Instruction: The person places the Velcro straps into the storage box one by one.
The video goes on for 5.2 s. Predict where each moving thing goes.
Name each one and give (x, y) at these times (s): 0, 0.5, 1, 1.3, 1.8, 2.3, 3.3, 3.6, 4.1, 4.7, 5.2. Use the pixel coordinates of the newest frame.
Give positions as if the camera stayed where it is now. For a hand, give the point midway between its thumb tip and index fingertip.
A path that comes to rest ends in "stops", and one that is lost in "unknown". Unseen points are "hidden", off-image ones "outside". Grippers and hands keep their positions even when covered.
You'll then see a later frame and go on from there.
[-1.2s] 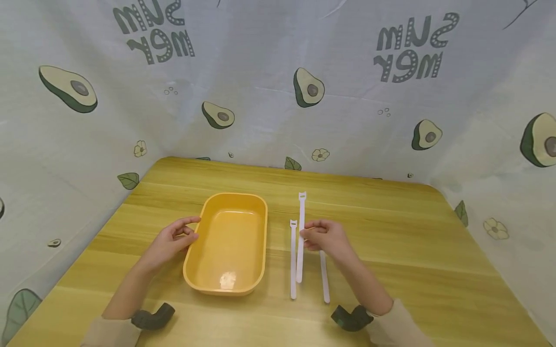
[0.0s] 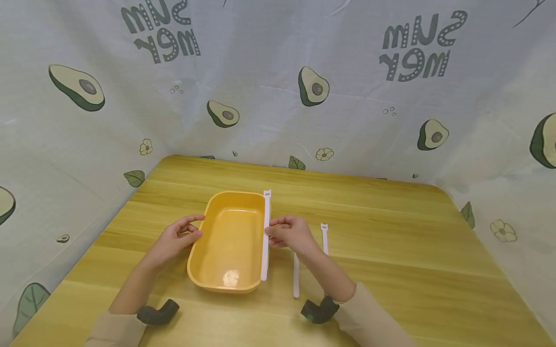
white Velcro strap: (266, 235) (252, 233) (238, 231) (232, 230) (226, 230) (223, 228) (220, 237) (220, 239) stops
right hand: (276, 229) (262, 228) (248, 225) (242, 224) (235, 225) (232, 225) (230, 232) (231, 235) (230, 237) (231, 238) (230, 231)

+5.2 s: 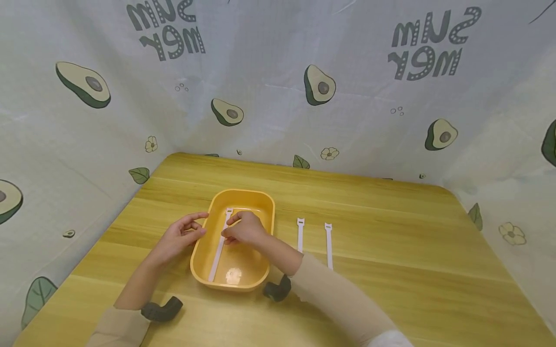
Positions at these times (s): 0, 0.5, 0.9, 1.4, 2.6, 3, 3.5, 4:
right hand: (233, 232) (254, 229) (275, 232) (294, 238) (333, 249) (342, 251) stops

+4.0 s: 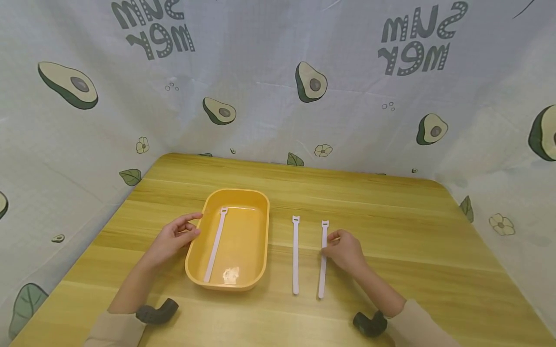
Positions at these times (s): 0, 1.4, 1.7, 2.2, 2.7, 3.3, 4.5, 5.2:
white Velcro strap: (323, 259) (314, 253) (306, 249) (294, 246) (282, 242) (257, 238) (224, 234) (223, 237)
right hand: (337, 249) (327, 239) (320, 234) (308, 230) (295, 227) (269, 223) (237, 221) (236, 225)

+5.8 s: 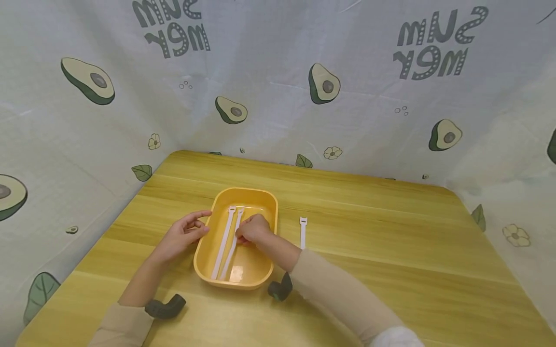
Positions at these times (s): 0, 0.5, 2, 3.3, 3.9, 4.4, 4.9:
white Velcro strap: (303, 243) (303, 243) (303, 243) (303, 243) (303, 243) (309, 259) (313, 256)
right hand: (246, 235) (248, 234) (246, 226) (291, 226) (315, 237) (315, 243) (314, 244)

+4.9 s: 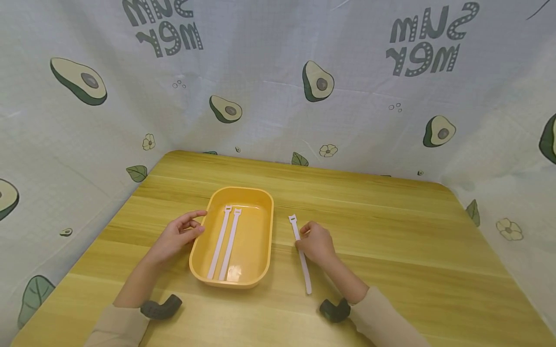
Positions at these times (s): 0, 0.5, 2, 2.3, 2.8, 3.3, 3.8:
white Velcro strap: (301, 254) (302, 253) (275, 235) (261, 232) (243, 231) (231, 234) (233, 237)
right hand: (310, 241) (310, 240) (286, 219) (273, 216) (254, 215) (243, 220) (247, 224)

